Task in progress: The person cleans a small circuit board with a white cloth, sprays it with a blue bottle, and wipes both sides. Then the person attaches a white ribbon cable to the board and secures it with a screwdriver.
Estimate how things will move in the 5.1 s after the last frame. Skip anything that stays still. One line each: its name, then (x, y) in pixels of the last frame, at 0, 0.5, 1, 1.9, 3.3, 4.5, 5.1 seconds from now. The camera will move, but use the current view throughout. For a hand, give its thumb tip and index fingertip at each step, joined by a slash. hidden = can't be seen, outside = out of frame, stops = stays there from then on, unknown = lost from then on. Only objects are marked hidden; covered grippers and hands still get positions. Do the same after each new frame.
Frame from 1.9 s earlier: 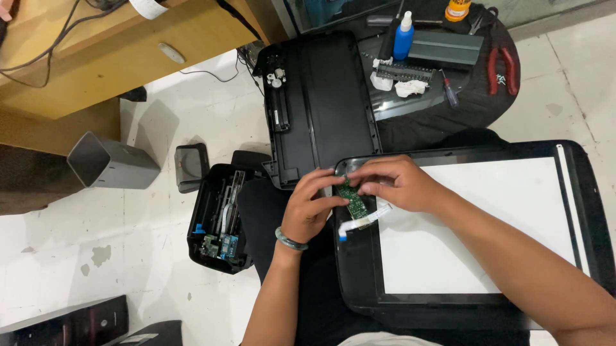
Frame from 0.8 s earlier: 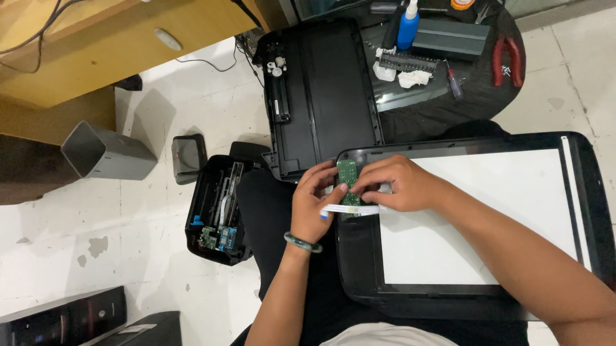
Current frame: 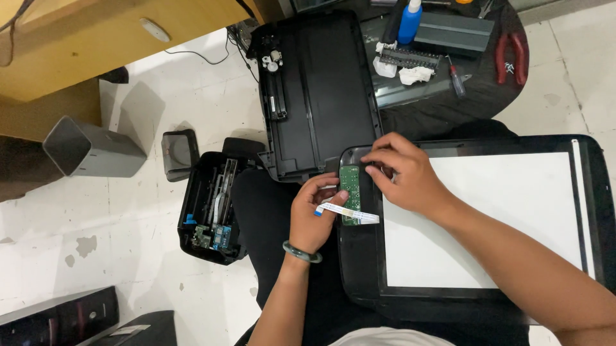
small green circuit board with white ribbon cable: (350, 195) (351, 195) (351, 195) (355, 195) (356, 187) (369, 174) (414, 182)
left hand: (347, 193)/(338, 181) (345, 194)/(338, 180) (347, 195)/(341, 180) (346, 195)/(337, 170) (350, 207)/(348, 170) (344, 205)/(339, 163) (344, 202)/(338, 162)
right hand: (367, 164)/(365, 161) (360, 184)/(355, 168) (360, 184)/(354, 167) (355, 210)/(350, 172) (429, 211)/(407, 188) (376, 174)/(362, 168) (410, 198)/(423, 172)

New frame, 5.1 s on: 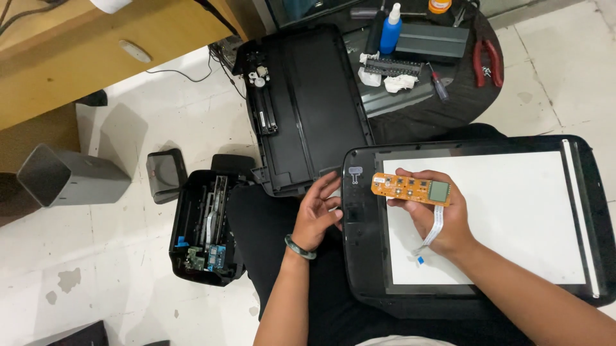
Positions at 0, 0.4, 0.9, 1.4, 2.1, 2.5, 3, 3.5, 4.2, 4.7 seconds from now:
small green circuit board with white ribbon cable: (411, 189) (403, 192) (366, 199) (352, 201) (352, 200) (351, 201) (350, 194) stops
right hand: (408, 206)/(418, 179) (400, 209)/(405, 181) (374, 196)/(357, 195) (368, 192)/(348, 198) (368, 192)/(347, 198) (365, 192)/(345, 197) (368, 168)/(355, 163) (363, 170)/(349, 169) (359, 172)/(341, 173) (357, 173)/(342, 172)

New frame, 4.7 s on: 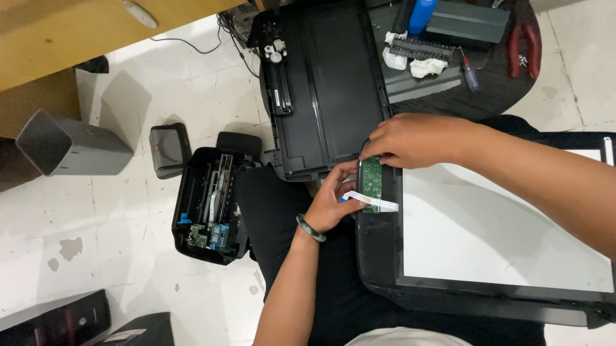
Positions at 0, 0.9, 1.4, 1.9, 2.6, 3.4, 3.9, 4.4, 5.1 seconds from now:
small green circuit board with white ribbon cable: (372, 184) (372, 182) (376, 182) (375, 184) (374, 188) (382, 192) (382, 193) (381, 191) (377, 186)
left hand: (367, 203)/(360, 167) (361, 202)/(357, 163) (372, 213)/(362, 162) (369, 215)/(363, 165) (372, 178)/(360, 172) (381, 181)/(374, 160) (382, 181)/(371, 157) (379, 199)/(363, 151) (366, 181)/(358, 148)
right hand: (381, 161)/(364, 160) (390, 174)/(381, 165) (390, 225)/(378, 209) (376, 233)/(380, 201) (376, 233)/(377, 201) (400, 236)/(389, 221) (434, 259)/(410, 243) (438, 244)/(412, 227) (434, 79)/(426, 78)

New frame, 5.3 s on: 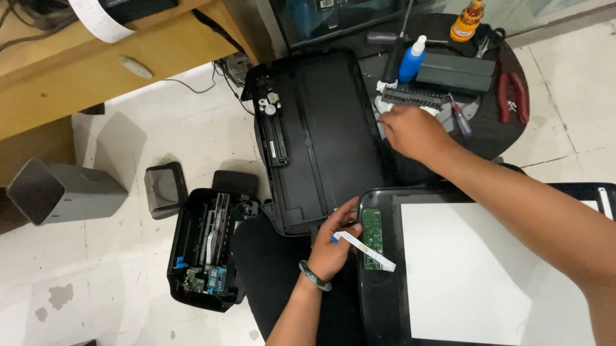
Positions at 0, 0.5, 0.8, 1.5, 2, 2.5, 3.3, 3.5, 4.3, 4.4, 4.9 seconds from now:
black-handled screwdriver: (396, 58) (396, 58) (396, 58) hidden hidden hidden (399, 204) (394, 204) (384, 209) stops
left hand: (359, 228)/(356, 200) (357, 223)/(358, 196) (355, 220)/(356, 195) (354, 220)/(353, 195) (361, 220)/(353, 196) (363, 224)/(354, 200) (373, 233)/(365, 210) stops
right hand: (387, 125)/(386, 125) (372, 75)/(380, 78) (376, 72)/(376, 78) (387, 56)/(396, 23) (394, 55)/(395, 44) unknown

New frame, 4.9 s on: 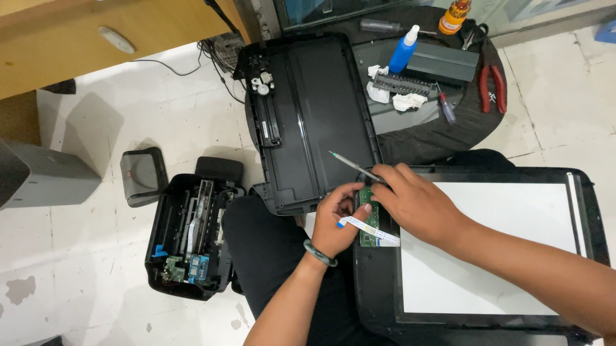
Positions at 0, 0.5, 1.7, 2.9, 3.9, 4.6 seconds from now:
black-handled screwdriver: (378, 179) (423, 169) (437, 210) (441, 212) (425, 251) (497, 204)
right hand: (385, 200)/(379, 192) (406, 176)/(398, 169) (434, 191)/(423, 194) (451, 221)/(444, 206) (420, 275)/(403, 246) (481, 217)/(489, 179)

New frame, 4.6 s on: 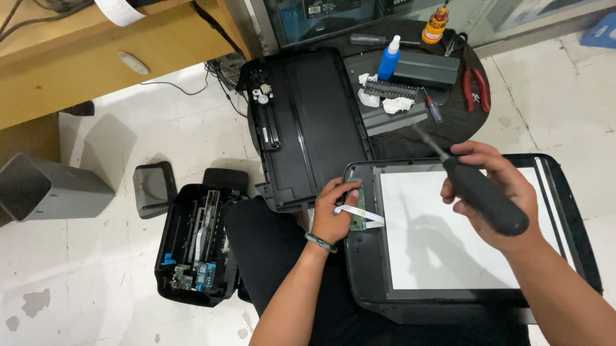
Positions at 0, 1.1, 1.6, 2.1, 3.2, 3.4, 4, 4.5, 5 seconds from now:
black-handled screwdriver: (472, 186) (428, 156) (412, 161) (384, 157) (387, 158) (386, 160) (380, 158) (369, 159) (370, 158)
right hand: (459, 200)/(463, 164) (427, 160)/(433, 132) (398, 171)/(433, 125) (374, 172)/(380, 137) (382, 184)/(384, 148) (386, 165)/(388, 141) (371, 167)/(370, 146) (363, 173)/(359, 142) (362, 171)/(368, 144)

